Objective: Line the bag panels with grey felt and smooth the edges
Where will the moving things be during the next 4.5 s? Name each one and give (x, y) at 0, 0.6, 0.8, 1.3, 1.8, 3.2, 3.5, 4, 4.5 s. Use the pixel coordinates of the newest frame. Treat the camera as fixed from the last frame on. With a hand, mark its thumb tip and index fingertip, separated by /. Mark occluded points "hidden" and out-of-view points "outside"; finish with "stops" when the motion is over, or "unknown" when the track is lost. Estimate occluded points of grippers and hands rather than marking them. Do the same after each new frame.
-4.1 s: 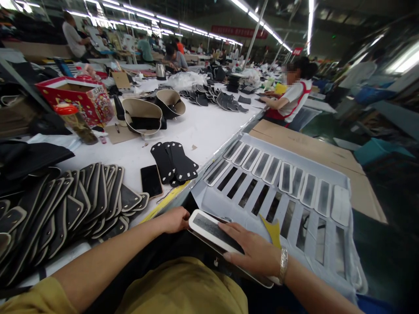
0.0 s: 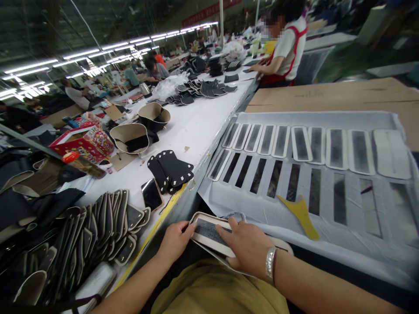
left hand: (195, 223)/(192, 235) (191, 220)/(188, 236) (193, 227)/(196, 230) (193, 229)/(196, 232) (194, 227)/(194, 233) (192, 220)/(191, 227) (193, 221)/(187, 225) stops

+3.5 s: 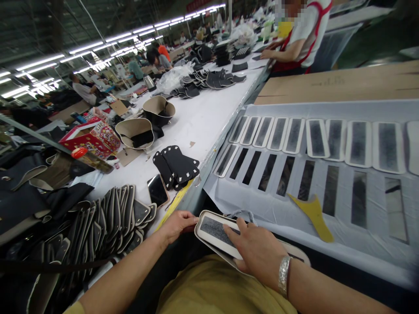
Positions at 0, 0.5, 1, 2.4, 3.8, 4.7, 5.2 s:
cream base panel with grey felt strip: (231, 237) (232, 238) (232, 241) (246, 250) (244, 248) (240, 246) (240, 246)
black bag with beige lining: (219, 252) (219, 253) (218, 255) (242, 274) (248, 276) (245, 271) (243, 238)
left hand: (199, 219)/(194, 223) (200, 219)/(195, 221) (200, 217)/(196, 221) (222, 281)/(223, 254) (248, 307)/(258, 257) (255, 303)/(269, 261) unknown
right hand: (241, 256)/(226, 227) (240, 259)/(225, 227) (238, 262)/(224, 228) (260, 247)/(265, 241) (287, 260)/(289, 262) (294, 274)/(307, 283) (307, 276)/(323, 298)

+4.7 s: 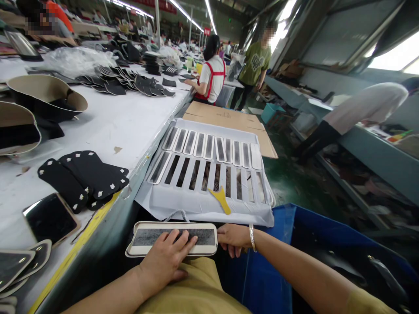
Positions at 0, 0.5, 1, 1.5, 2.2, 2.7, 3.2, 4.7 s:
black bag with beige lining: (180, 257) (177, 230) (187, 256) (180, 257) (178, 256) stops
right hand: (211, 240)/(217, 242) (216, 236)/(224, 246) (217, 243)/(219, 246) (221, 237)/(222, 242) (218, 231)/(221, 243) (217, 227)/(217, 246) (211, 238)/(209, 233) (219, 237)/(218, 238)

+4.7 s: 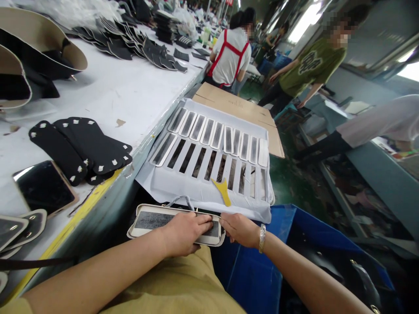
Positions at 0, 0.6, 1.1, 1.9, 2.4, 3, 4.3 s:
right hand: (223, 229)/(222, 229) (220, 219)/(223, 229) (220, 221)/(223, 231) (218, 222)/(223, 231) (218, 227)/(221, 235) (221, 225)/(224, 237) (217, 230)/(223, 236)

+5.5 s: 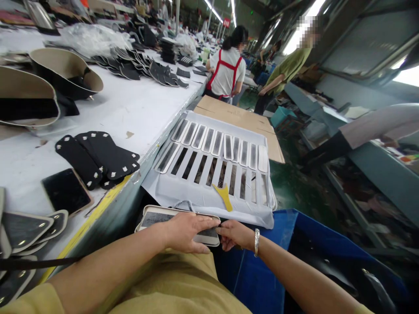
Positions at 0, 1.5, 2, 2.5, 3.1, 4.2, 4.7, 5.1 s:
black bag with beige lining: (181, 243) (185, 212) (185, 214) (185, 215) (180, 249) stops
left hand: (210, 256)/(222, 224) (152, 216)/(141, 216) (153, 217)/(143, 213) (152, 216)/(142, 214) (149, 217)/(154, 205) (150, 220)/(156, 204) (147, 223)/(154, 207) (178, 219)/(183, 205)

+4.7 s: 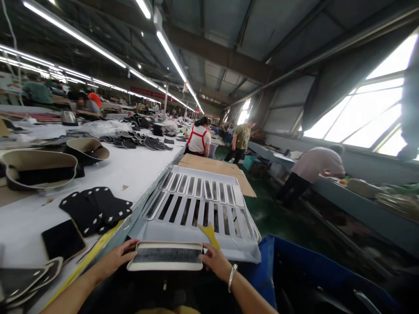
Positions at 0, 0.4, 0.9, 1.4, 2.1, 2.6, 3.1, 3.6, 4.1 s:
black bag with beige lining: (166, 283) (167, 277) (170, 276) (170, 276) (170, 278) (170, 276) (166, 276) (168, 273) (170, 274)
left hand: (139, 250)/(143, 240) (165, 244)/(169, 233) (177, 243)/(187, 241) (186, 244)/(193, 242) (185, 245)/(188, 250) (186, 247)/(185, 252) (172, 243)/(184, 239) (179, 241)/(184, 241) (185, 246)/(187, 250)
right hand: (201, 257)/(198, 247) (198, 244)/(195, 238) (199, 241)/(196, 240) (198, 242)/(195, 244) (197, 245)/(198, 250) (200, 248)/(199, 251) (193, 242)/(196, 248) (194, 237)/(192, 243) (198, 250)/(195, 251)

